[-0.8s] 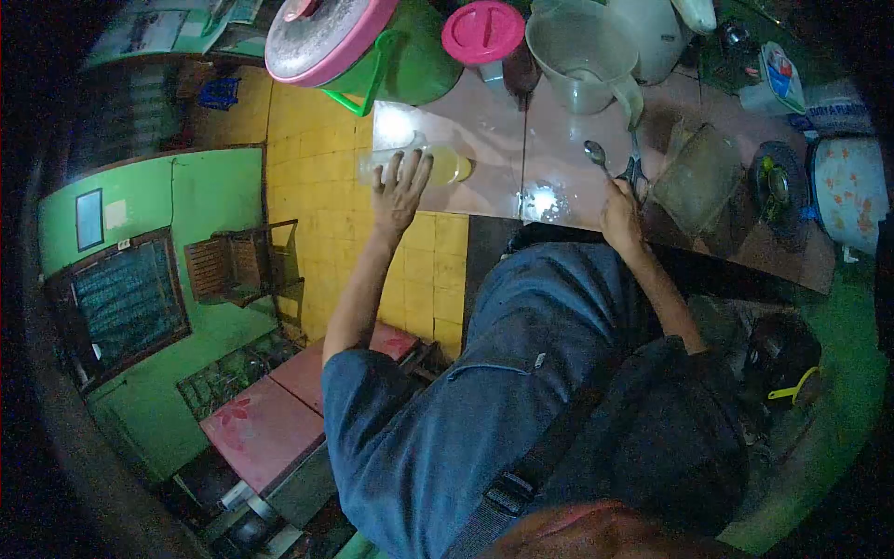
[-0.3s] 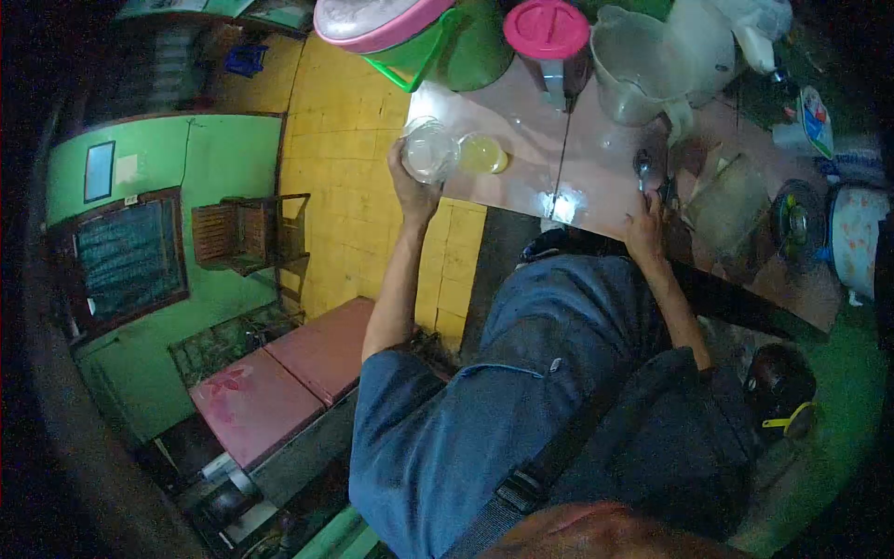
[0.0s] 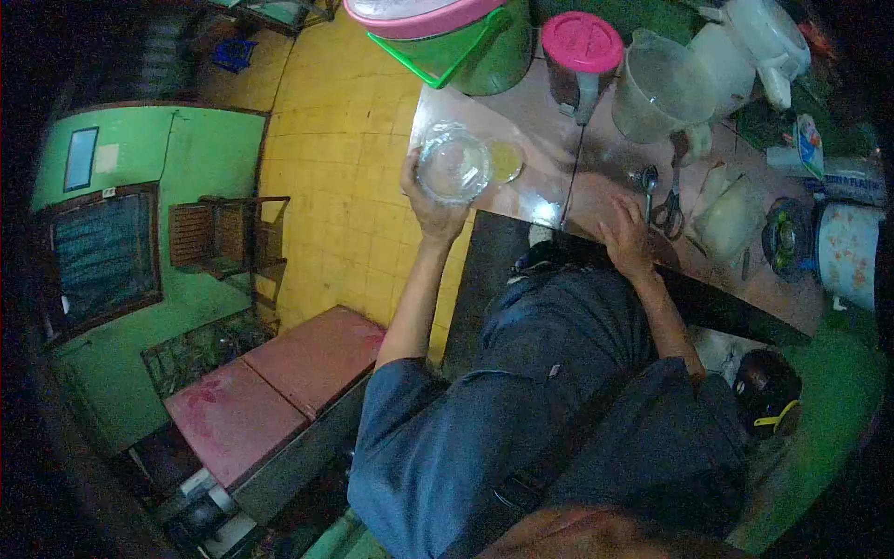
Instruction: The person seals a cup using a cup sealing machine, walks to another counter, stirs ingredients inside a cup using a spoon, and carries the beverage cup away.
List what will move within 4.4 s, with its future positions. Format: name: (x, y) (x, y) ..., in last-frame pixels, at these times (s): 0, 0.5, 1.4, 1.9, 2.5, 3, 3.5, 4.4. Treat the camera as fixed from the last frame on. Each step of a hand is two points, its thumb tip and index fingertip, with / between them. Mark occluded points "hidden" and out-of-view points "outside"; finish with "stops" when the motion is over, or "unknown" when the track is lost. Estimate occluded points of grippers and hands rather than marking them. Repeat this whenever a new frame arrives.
clear drinking glass: (453, 165) (462, 168) (587, 233) (621, 294) hidden hidden hidden hidden
plastic cup of yellow drink: (504, 161) (504, 161) (504, 161) (504, 161) (504, 161) (497, 161) (287, 210) (175, 331)
left hand: (474, 175)/(411, 150) (473, 175)/(449, 157) (588, 248)/(581, 206) (598, 312)/(594, 264) (515, 210)/(469, 178) (506, 177)/(472, 128) (301, 214)/(246, 194) (169, 328)/(160, 346)
right hand: (608, 220)/(616, 194) (586, 230)/(587, 204) (621, 304)/(650, 262) (607, 302)/(634, 281) (604, 281)/(616, 274) (590, 358)/(596, 360) (518, 254)/(528, 260) (329, 199)/(335, 195)

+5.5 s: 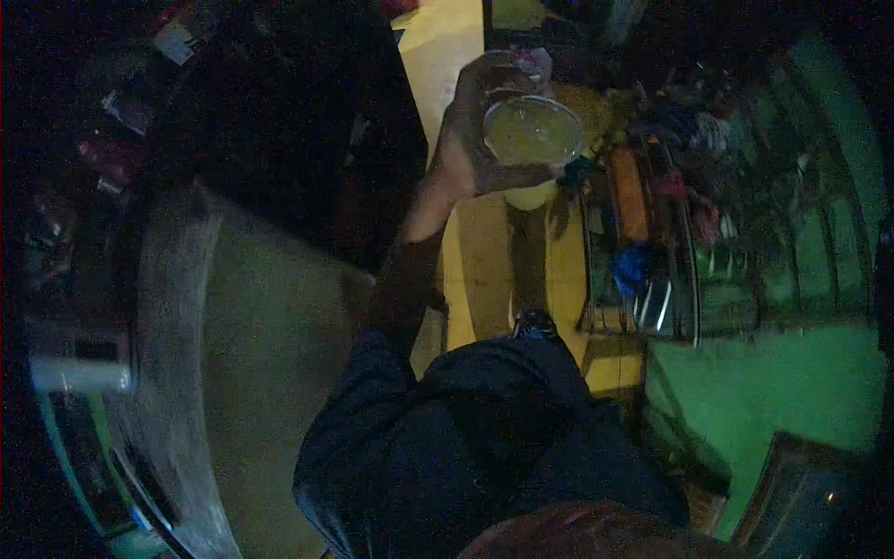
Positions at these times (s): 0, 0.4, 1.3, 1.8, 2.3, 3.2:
plastic cup of yellow drink: (532, 143) (486, 31) outside outside outside outside
left hand: (552, 168)/(522, 61) (487, 16)/(469, 2) outside outside outside outside
right hand: (566, 352)/(569, 349) (565, 216)/(567, 216) outside outside outside outside

